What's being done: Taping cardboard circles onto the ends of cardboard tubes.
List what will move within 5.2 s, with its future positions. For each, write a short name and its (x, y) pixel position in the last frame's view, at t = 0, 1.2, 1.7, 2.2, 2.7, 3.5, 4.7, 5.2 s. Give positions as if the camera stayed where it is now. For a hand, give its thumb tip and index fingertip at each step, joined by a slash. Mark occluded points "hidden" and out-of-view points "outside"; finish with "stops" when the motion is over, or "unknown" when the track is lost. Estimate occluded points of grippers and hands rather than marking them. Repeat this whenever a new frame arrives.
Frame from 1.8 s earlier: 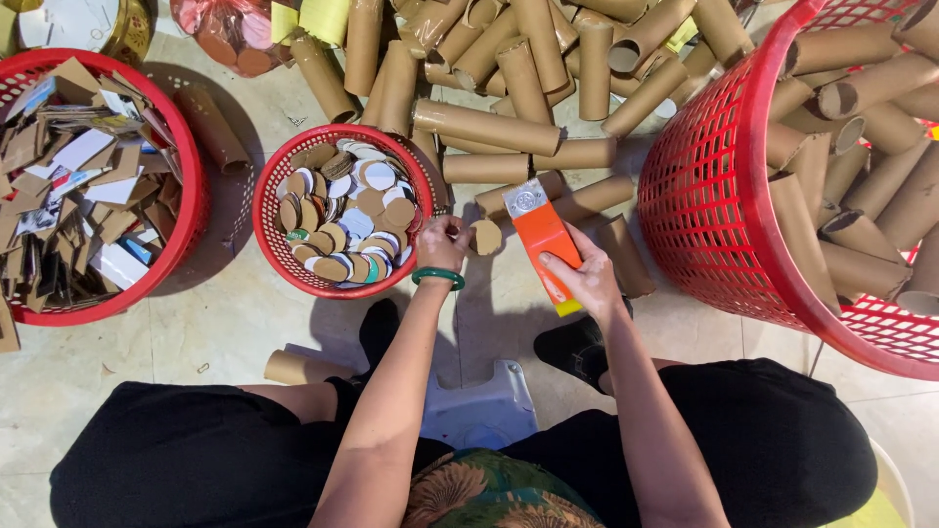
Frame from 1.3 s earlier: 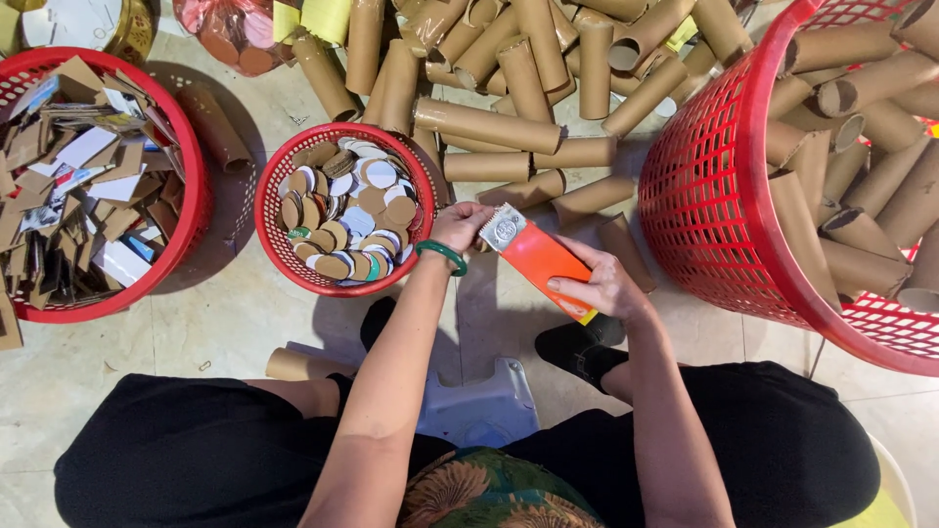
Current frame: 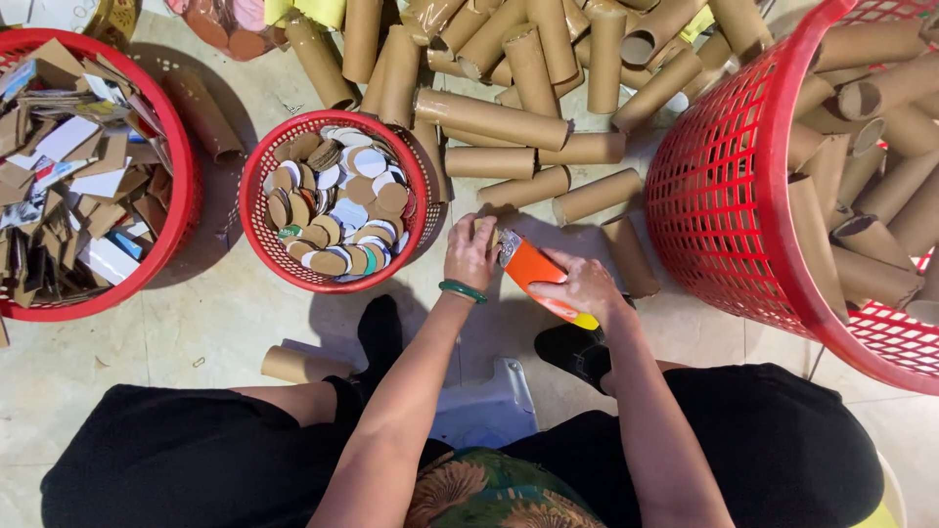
orange tape dispenser: (538, 273) (538, 262) (557, 268) (530, 280) (531, 276) (529, 269) (550, 248) (555, 241)
cardboard tube: (483, 239) hidden (475, 234) (476, 237) (482, 234) (477, 216) (459, 219) (473, 14)
brown cardboard circle: (486, 232) hidden (476, 228) (476, 230) (487, 229) (478, 211) (458, 212) hidden
left hand: (497, 247)/(492, 213) (477, 207)/(481, 211) (472, 195)/(472, 195) (455, 208)/(453, 207) (503, 231)/(489, 211) (502, 213)/(478, 192) (490, 229)/(442, 204) (459, 131)/(449, 126)
right hand: (531, 289)/(545, 249) (554, 293)/(548, 237) (567, 295)/(561, 249) (519, 294)/(541, 254) (521, 289)/(541, 251) (520, 287)/(541, 249) (543, 259)/(561, 230) (549, 249)/(571, 223)

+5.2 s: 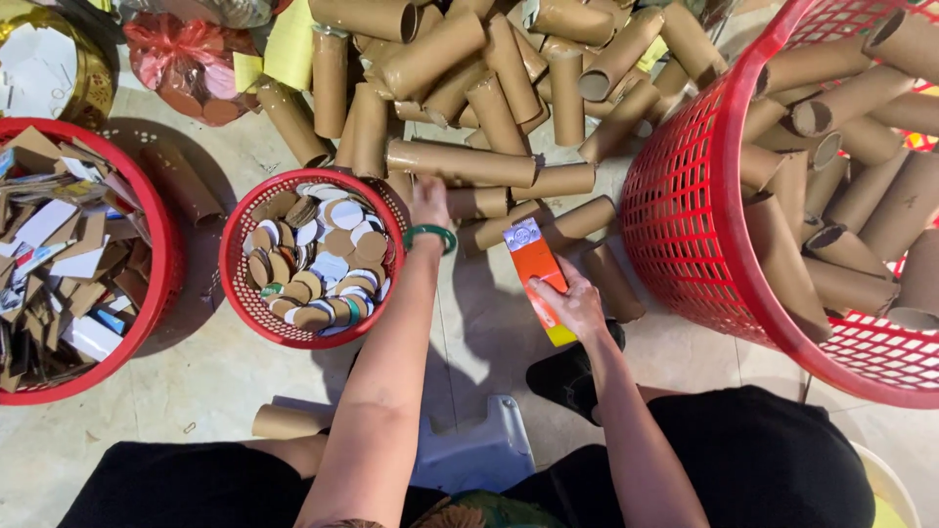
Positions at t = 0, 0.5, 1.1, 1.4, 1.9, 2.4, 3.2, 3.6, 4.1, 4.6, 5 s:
orange tape dispenser: (538, 274) (541, 264) (528, 257) (524, 264) (521, 270) (526, 275) (530, 280) (529, 286) (514, 306) (560, 328) (511, 312)
cardboard tube: (472, 202) (473, 204) (457, 264) stops
left hand: (439, 173)/(430, 167) (436, 216)/(434, 196) (466, 272)/(444, 239) (481, 284)/(439, 232) (374, 287)/(359, 276) (426, 255)/(424, 249) (438, 259)/(434, 256) (441, 257)/(434, 253) (457, 247)/(465, 253) (408, 229)/(404, 231) (437, 244)/(432, 245)
right hand: (533, 283)/(553, 255) (537, 275)/(553, 246) (523, 266)/(534, 239) (522, 279)/(532, 245) (519, 286)/(530, 250) (524, 290)/(535, 254) (530, 296)/(540, 260) (527, 300)/(538, 264) (525, 334)/(521, 283) (564, 347)/(560, 303) (497, 326)/(519, 283)

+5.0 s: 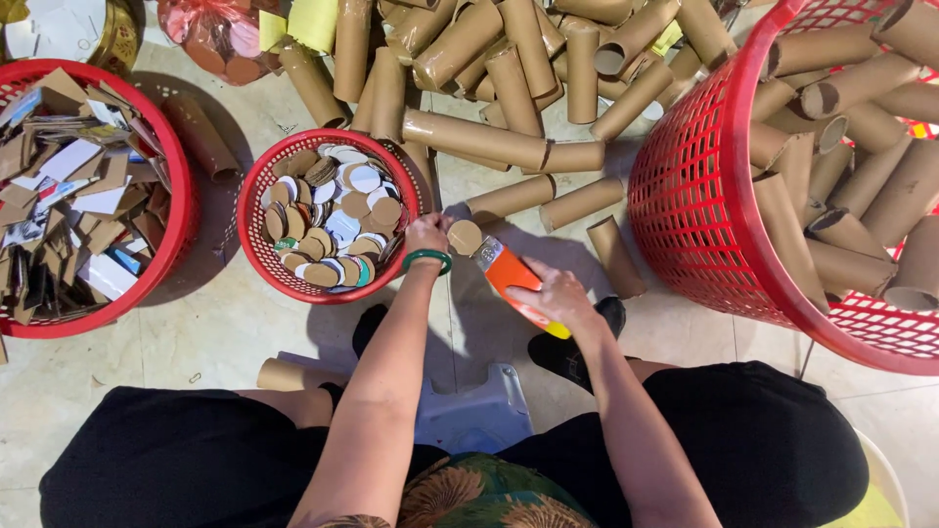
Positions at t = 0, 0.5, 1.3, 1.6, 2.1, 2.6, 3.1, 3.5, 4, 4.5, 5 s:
orange tape dispenser: (518, 283) (518, 282) (545, 245) (537, 254) (565, 272) (527, 275) (528, 279) (530, 266) (529, 261) (554, 223) (551, 232)
cardboard tube: (464, 242) (468, 244) (476, 235) (473, 235) (473, 235) (470, 239) (483, 227) (475, 209) (484, 205) (456, 128) (510, 27)
brown cardboard circle: (464, 236) (468, 237) (479, 230) (477, 230) (475, 228) (472, 232) (486, 227) (476, 208) (485, 204) hidden hidden
left hand: (449, 218)/(444, 219) (493, 249)/(462, 217) (475, 253)/(492, 201) (461, 187)/(465, 205) (445, 196)/(440, 196) (455, 222)/(459, 218) (498, 223)/(485, 207) (500, 207)/(465, 189) (509, 208)/(467, 184) (488, 153)/(435, 143) (498, 217)/(481, 197)
right hand: (505, 294)/(528, 257) (505, 292)/(526, 257) (546, 259)/(554, 221) (547, 277)/(545, 231) (571, 294)/(567, 255) (518, 285)/(536, 250) (518, 286)/(537, 252) (513, 282)/(536, 246) (521, 273)/(543, 240) (551, 227)/(560, 206) (547, 236)/(562, 214)

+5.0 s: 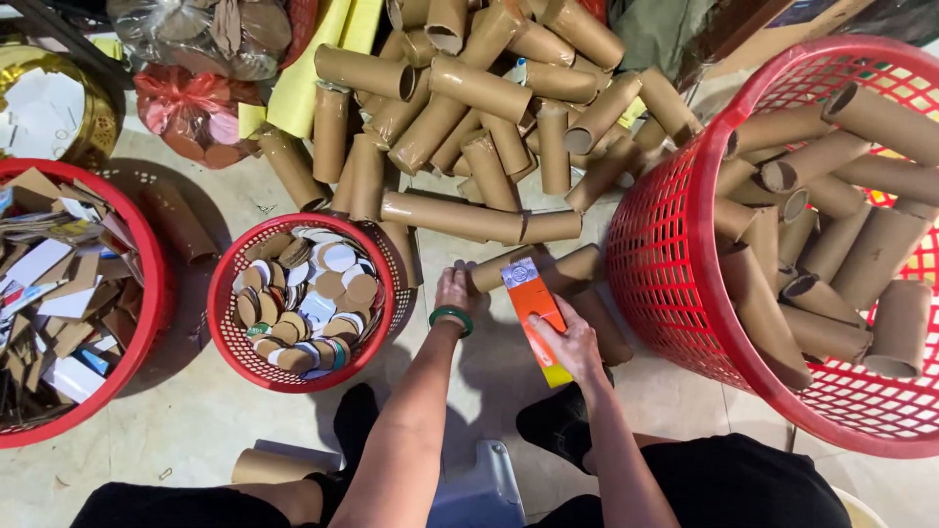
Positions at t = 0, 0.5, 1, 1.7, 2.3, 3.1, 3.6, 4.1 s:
orange tape dispenser: (536, 314) (526, 310) (528, 314) (523, 318) (529, 317) (513, 329) (550, 353) (508, 335)
cardboard tube: (496, 271) (464, 285) (460, 292) (460, 292) (460, 292) (460, 292) (460, 292) (461, 284)
left hand: (482, 289)/(465, 269) (473, 296)/(469, 266) (387, 297)/(379, 277) (396, 297)/(395, 293) (444, 282)/(438, 272) (452, 256)/(469, 273) (419, 241)/(417, 247) (451, 257)/(444, 260)
right hand: (532, 319)/(545, 294) (523, 317)/(538, 290) (522, 323)/(538, 293) (518, 326)/(535, 296) (526, 325)/(540, 296) (524, 359)/(527, 305) (556, 372)/(550, 336) (500, 345)/(518, 309)

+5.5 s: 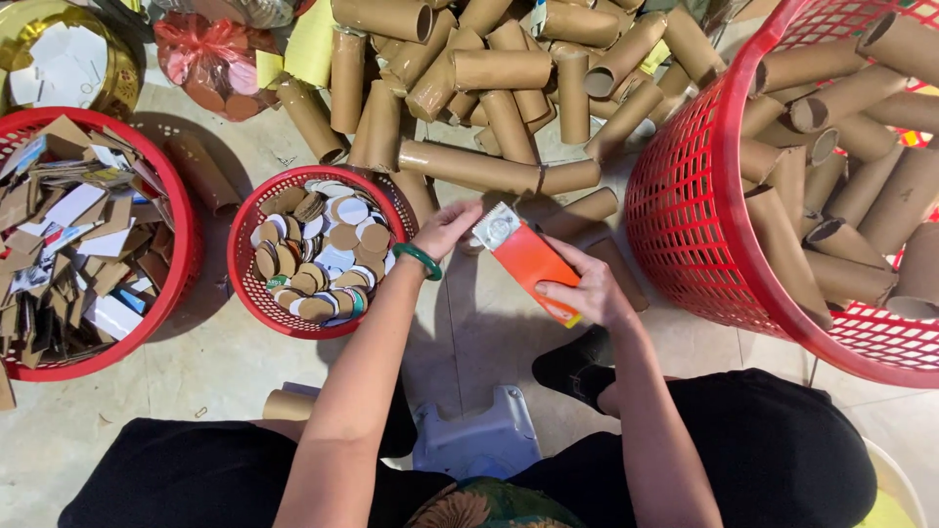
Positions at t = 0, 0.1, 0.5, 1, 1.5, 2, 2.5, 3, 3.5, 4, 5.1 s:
orange tape dispenser: (531, 263) (529, 263) (532, 269) (564, 286) (532, 275) (548, 274) (543, 287) (569, 265) (587, 239) (589, 240) (567, 235)
cardboard tube: (471, 242) (471, 242) (471, 242) (471, 242) (483, 226) (486, 214) (472, 216) (503, 155) (534, 109) stops
cardboard tube: (578, 214) (578, 214) (578, 214) (578, 214) (578, 214) (578, 214) (578, 214) (578, 214) (547, 222) (549, 213) (491, 267)
cardboard tube: (566, 177) (566, 177) (566, 177) (566, 177) (566, 177) (566, 177) (566, 177) (566, 177) (566, 177) (556, 185) (486, 223)
white cardboard circle: hidden hidden (474, 225) (474, 225) (484, 221) (490, 210) (472, 210) (454, 161) hidden hidden hidden
left hand: (478, 215)/(478, 206) (480, 212)/(490, 222) (467, 203)/(480, 220) (439, 202)/(434, 211) (489, 215)/(490, 200) (502, 210)/(494, 197) (498, 212)/(458, 190) (482, 154)/(448, 162) (547, 222)/(504, 212) (533, 201)/(525, 204) (476, 271)/(488, 225)
right hand: (540, 290)/(543, 243) (536, 291)/(539, 245) (539, 290)/(541, 245) (555, 299)/(562, 260) (522, 284)/(539, 251) (512, 300)/(532, 258) (518, 299)/(538, 265) (564, 270)/(584, 243) (586, 239)/(601, 225) (586, 242)/(605, 226) (564, 239)/(574, 215)

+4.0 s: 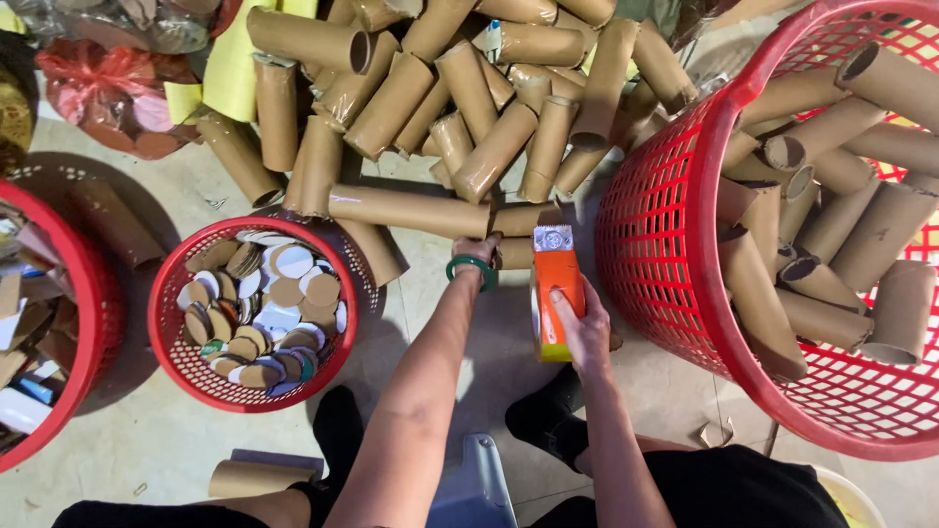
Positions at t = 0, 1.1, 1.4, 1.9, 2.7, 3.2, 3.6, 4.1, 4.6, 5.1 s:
orange tape dispenser: (558, 289) (532, 293) (531, 294) (527, 295) (524, 301) (515, 316) (524, 328) (504, 318) (513, 310) (516, 312)
cardboard tube: (515, 252) (448, 336) (442, 351) stops
cardboard tube: (521, 220) (442, 285) (442, 285) (442, 285) (448, 278) (444, 277) (444, 277) (448, 267) (452, 273) (434, 278)
left hand: (499, 234)/(490, 237) (437, 324)/(448, 273) (409, 282)/(403, 272) (335, 294)/(325, 263) (459, 292)/(441, 250) (442, 236)/(458, 249) (432, 239)/(433, 241) (427, 244)/(422, 244) (463, 281)/(454, 246) (454, 275)/(444, 221)
right hand: (554, 293)/(574, 271) (529, 300)/(539, 269) (528, 301)/(537, 272) (522, 301)/(531, 275) (520, 311)/(531, 278) (522, 345)/(527, 291) (533, 351)/(530, 303) (496, 330)/(513, 290) (487, 339)/(502, 287) (517, 334)/(525, 284)

